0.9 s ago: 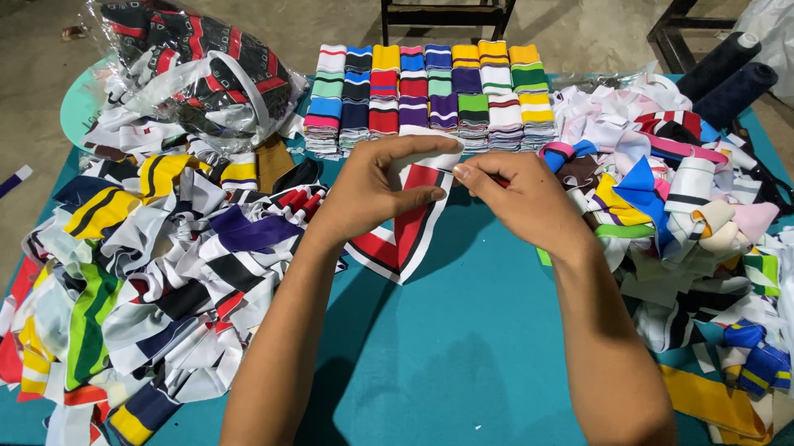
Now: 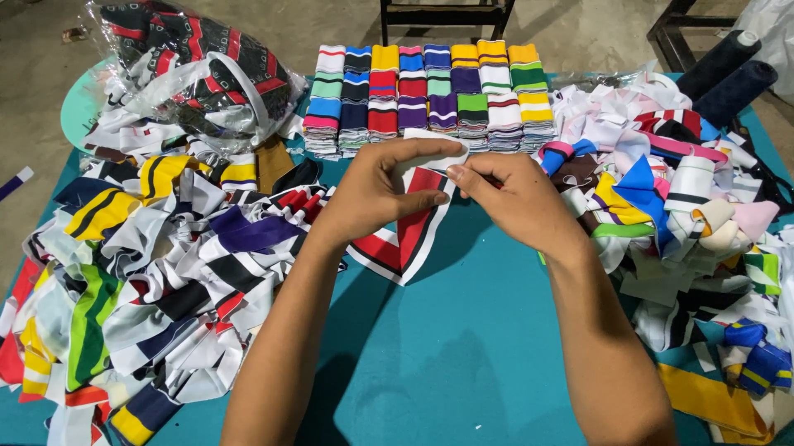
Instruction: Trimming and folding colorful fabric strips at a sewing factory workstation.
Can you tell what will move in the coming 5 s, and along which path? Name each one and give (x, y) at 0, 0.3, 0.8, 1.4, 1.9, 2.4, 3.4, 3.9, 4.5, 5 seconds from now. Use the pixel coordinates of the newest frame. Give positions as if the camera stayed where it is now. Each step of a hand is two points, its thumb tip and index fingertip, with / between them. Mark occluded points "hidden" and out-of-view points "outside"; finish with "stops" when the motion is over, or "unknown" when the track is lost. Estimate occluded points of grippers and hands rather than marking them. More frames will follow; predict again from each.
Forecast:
red, white and black striped fabric strip: (409, 223) (407, 223) (412, 226) (413, 226) (415, 228) (419, 232) (419, 233) (416, 235) (416, 249) (432, 241)
thread snips with black blades: hidden hidden hidden hidden hidden hidden hidden hidden (519, 158) (510, 175)
left hand: (449, 197)/(461, 146) (445, 196)/(457, 140) (455, 199)/(468, 140) (454, 204)/(467, 142) (456, 208)/(472, 143) (462, 212)/(478, 144) (459, 214)/(478, 141) (461, 234)/(463, 126) (466, 240)/(437, 104) (475, 250)/(474, 135)
right hand: (456, 168)/(459, 198) (460, 164)/(460, 192) (458, 169)/(465, 199) (451, 167)/(469, 204) (453, 169)/(470, 208) (454, 172)/(473, 211) (456, 178)/(477, 213) (497, 146)/(487, 131) (467, 164)/(469, 145) (472, 197)/(469, 197)

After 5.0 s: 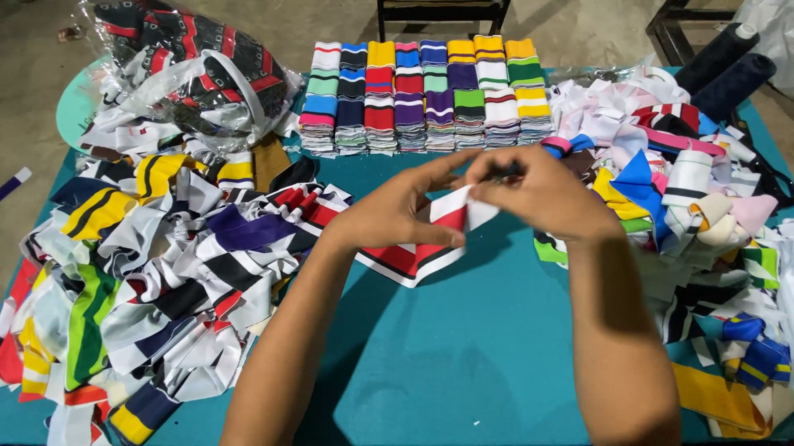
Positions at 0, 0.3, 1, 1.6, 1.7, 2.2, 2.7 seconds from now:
red, white and black striped fabric strip: (428, 238) (420, 215) (441, 157) (443, 187) (446, 194) (378, 116) (374, 113)
thread snips with black blades: (506, 171) (542, 149) (531, 161) (539, 164) (536, 167) (487, 162) (445, 171)
left hand: (471, 246)/(469, 131) (456, 172)/(425, 217) (431, 140)/(440, 149) (428, 150)/(445, 163) (445, 162)/(452, 187) (407, 145)/(390, 101) (411, 154)/(386, 96)
right hand: (468, 193)/(465, 193) (502, 139)/(497, 139) (485, 174)/(478, 177) (488, 183)/(481, 187) (484, 186)/(482, 190) (480, 173)/(459, 188) (451, 144)/(422, 190)

